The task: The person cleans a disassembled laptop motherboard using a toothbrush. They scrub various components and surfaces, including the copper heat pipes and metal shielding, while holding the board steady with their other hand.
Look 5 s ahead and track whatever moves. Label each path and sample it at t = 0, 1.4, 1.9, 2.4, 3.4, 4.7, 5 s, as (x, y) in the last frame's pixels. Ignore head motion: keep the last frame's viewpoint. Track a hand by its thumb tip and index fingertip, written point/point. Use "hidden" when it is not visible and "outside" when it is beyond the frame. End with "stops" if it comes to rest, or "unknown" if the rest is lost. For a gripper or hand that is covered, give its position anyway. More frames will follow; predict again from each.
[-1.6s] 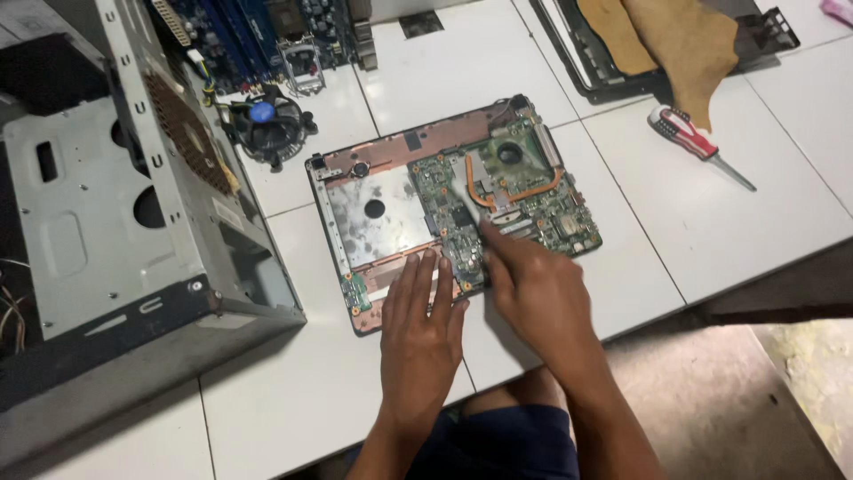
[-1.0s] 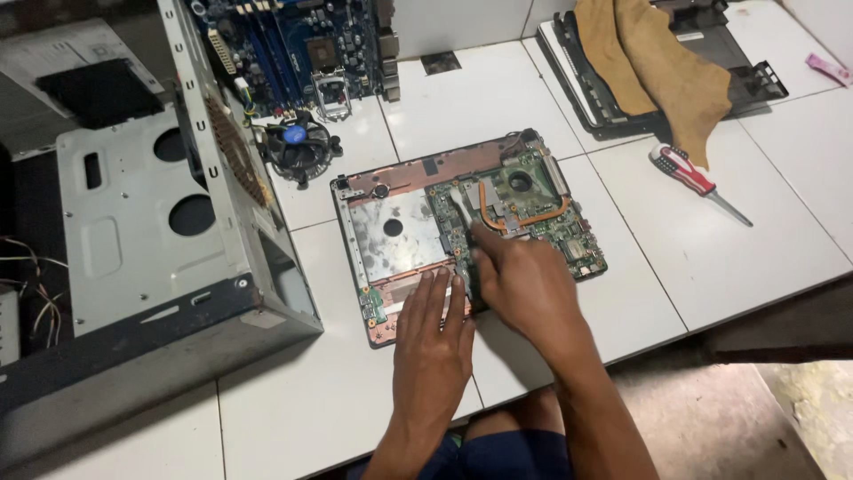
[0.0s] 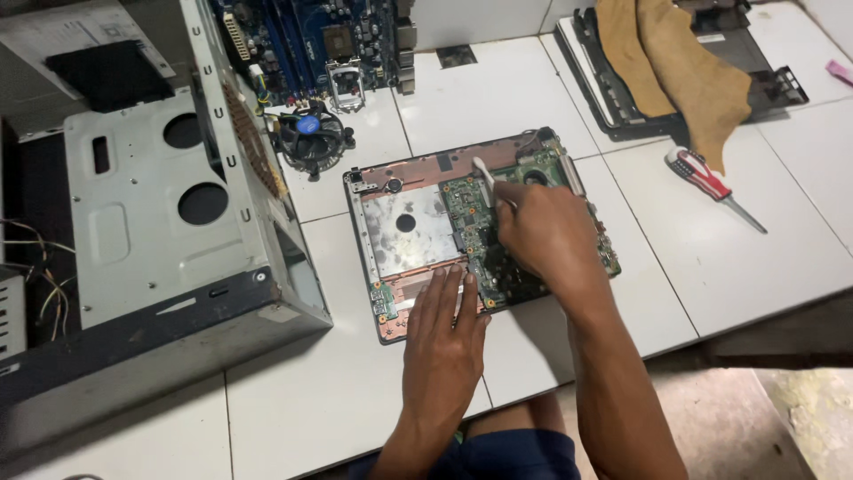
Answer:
white and purple toothbrush: (496, 191) (624, 316) (516, 297) (463, 272) (541, 279) (590, 221) (599, 219)
laptop base with green motherboard: (481, 235) (510, 254) (508, 256) (499, 250) stops
left hand: (486, 316)/(474, 278) (458, 333)/(435, 279) (458, 332)/(448, 275) (456, 334)/(436, 264) stops
right hand: (505, 205)/(499, 209) (600, 364)/(633, 310) (535, 344)/(525, 303) (484, 321)/(469, 279) (556, 333)/(549, 292) (587, 215)/(608, 214) (598, 210)/(619, 208)

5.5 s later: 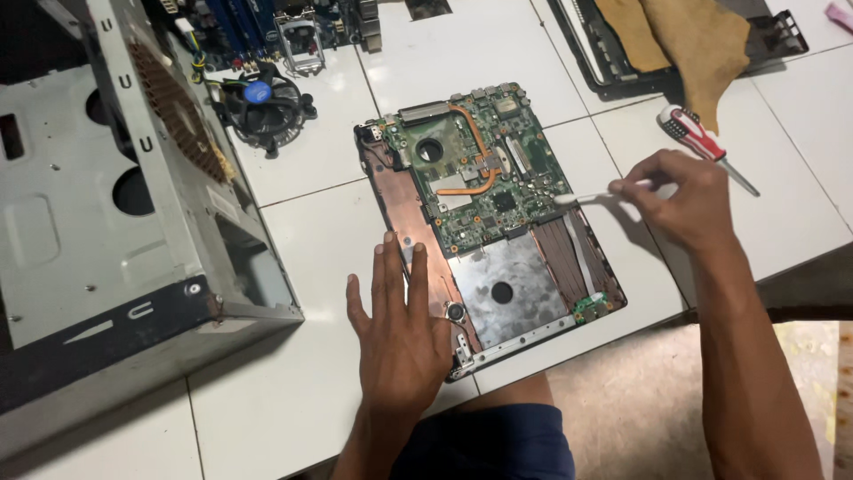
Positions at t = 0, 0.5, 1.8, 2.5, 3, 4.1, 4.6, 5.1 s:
white and purple toothbrush: (610, 195) (604, 200) (596, 175) (621, 188) (592, 231) (531, 234) (519, 181) (485, 276)
right hand: (613, 181)/(630, 186) (602, 194)/(617, 189) (600, 169)/(621, 171) (643, 204)/(642, 183) (622, 257)/(610, 231) (560, 276)/(539, 244) (536, 226)/(522, 191) (511, 320)/(492, 285)

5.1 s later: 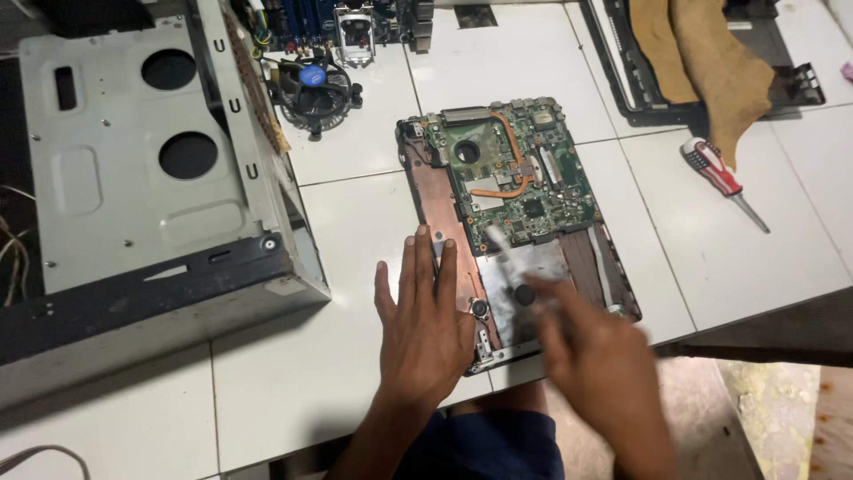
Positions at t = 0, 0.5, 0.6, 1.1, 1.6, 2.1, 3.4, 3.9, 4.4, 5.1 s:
white and purple toothbrush: (520, 272) (482, 243) (479, 255) (474, 249) (469, 238) (472, 242) (463, 212) (489, 287) (563, 365) (550, 379)
left hand: (462, 314)/(451, 243) (466, 308)/(451, 243) (465, 309)/(453, 243) (471, 312)/(444, 244) (454, 315)/(438, 238) (469, 309)/(436, 240) (452, 311)/(432, 241) (463, 310)/(429, 242) (453, 309)/(431, 243) (453, 306)/(436, 241)
right hand: (541, 316)/(526, 282) (479, 295)/(483, 254) (478, 316)/(481, 268) (477, 317)/(476, 258) (468, 297)/(472, 252) (481, 303)/(475, 249) (466, 254)/(463, 232) (512, 337)/(500, 299) (592, 395)/(572, 365) (576, 389)/(567, 383)

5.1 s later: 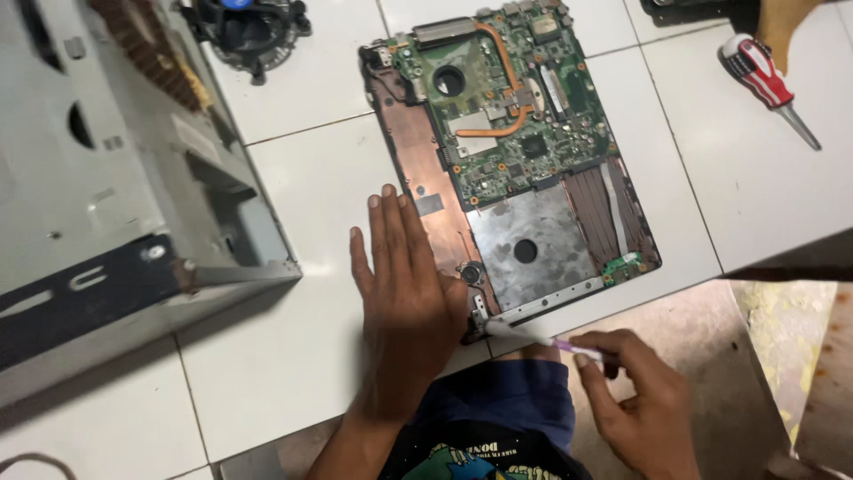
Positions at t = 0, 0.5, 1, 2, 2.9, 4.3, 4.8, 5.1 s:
white and purple toothbrush: (554, 343) (621, 288) (604, 244) (574, 221) (557, 219) (550, 223) (568, 215) (575, 213)
right hand: (584, 354)/(574, 346) (635, 322)/(648, 307) (613, 296)/(611, 277) (583, 266)/(580, 236) (578, 268)/(562, 236) (572, 271)/(557, 236) (581, 266)/(575, 229) (590, 263)/(583, 228)

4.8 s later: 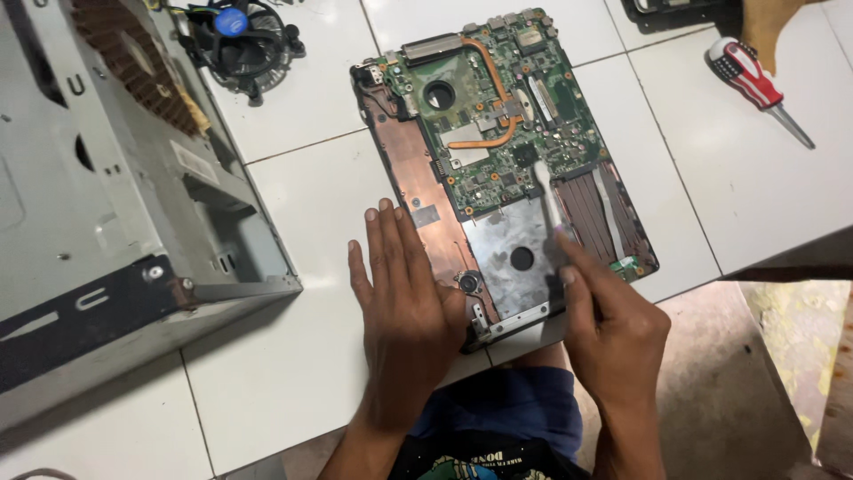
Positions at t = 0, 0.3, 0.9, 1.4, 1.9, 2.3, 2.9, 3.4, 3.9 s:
white and purple toothbrush: (558, 224) (566, 222) (556, 225) (569, 222) (571, 221) (541, 239) (547, 234) (544, 241) (559, 232)
right hand: (574, 274)/(566, 238) (582, 271)/(574, 237) (573, 275)/(558, 240) (582, 270)/(570, 238) (585, 266)/(571, 234) (563, 281)/(546, 249) (571, 279)/(553, 245) (567, 283)/(552, 251) (573, 279)/(559, 247)

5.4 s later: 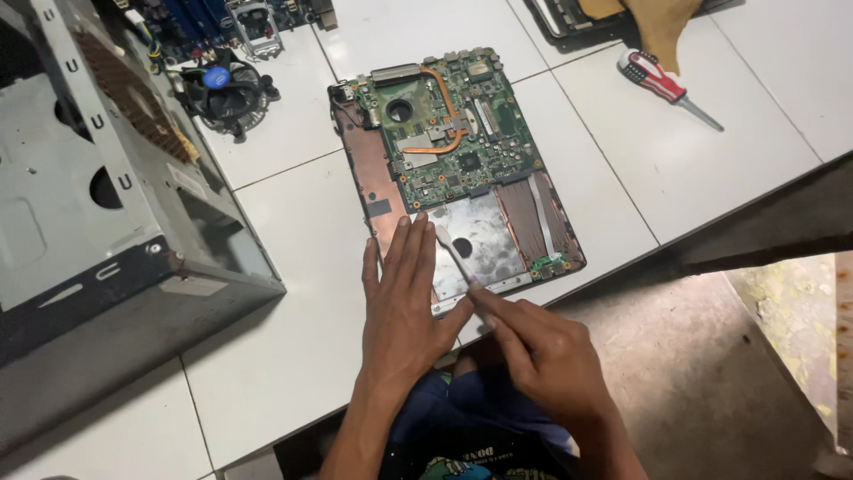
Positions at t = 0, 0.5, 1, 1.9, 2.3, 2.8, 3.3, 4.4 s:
white and purple toothbrush: (471, 277) (498, 260) (502, 203) (502, 201) (466, 222) (484, 198) (495, 186) (505, 259)
left hand: (470, 296)/(433, 227) (483, 295)/(434, 221) stops
right hand: (495, 323)/(473, 289) (518, 300)/(502, 267) (514, 240)/(502, 213) (514, 242)/(503, 211) (486, 260)/(466, 229) (494, 238)/(482, 212) (507, 223)/(496, 195) (529, 304)/(510, 269)

